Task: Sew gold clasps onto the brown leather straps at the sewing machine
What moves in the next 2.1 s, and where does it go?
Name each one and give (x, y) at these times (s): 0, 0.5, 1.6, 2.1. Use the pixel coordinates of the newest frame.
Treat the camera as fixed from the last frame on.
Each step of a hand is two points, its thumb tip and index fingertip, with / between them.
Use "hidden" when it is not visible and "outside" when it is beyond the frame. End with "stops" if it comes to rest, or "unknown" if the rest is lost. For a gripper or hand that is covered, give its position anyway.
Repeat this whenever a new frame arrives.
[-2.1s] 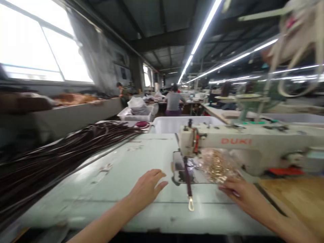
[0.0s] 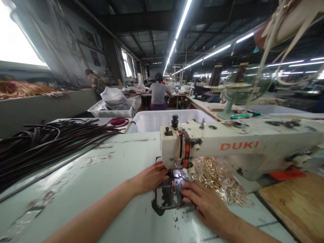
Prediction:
brown leather strap with gold clasp: (171, 175) (151, 182) outside outside
metal thread snips: (187, 205) (183, 197) outside outside
left hand: (169, 176)/(172, 175) (138, 204)/(144, 201) outside outside
right hand: (190, 200)/(181, 195) (185, 214)/(178, 202) outside outside

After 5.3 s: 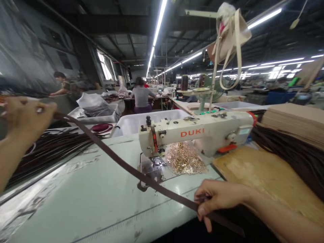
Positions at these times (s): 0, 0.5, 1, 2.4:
brown leather strap with gold clasp: (127, 167) (100, 183) (88, 175) (99, 182)
metal thread snips: (204, 198) (176, 181) hidden (174, 190)
right hand: (199, 216)/(200, 222) (173, 197)/(170, 201) (178, 167)/(176, 167) (170, 187)/(166, 188)

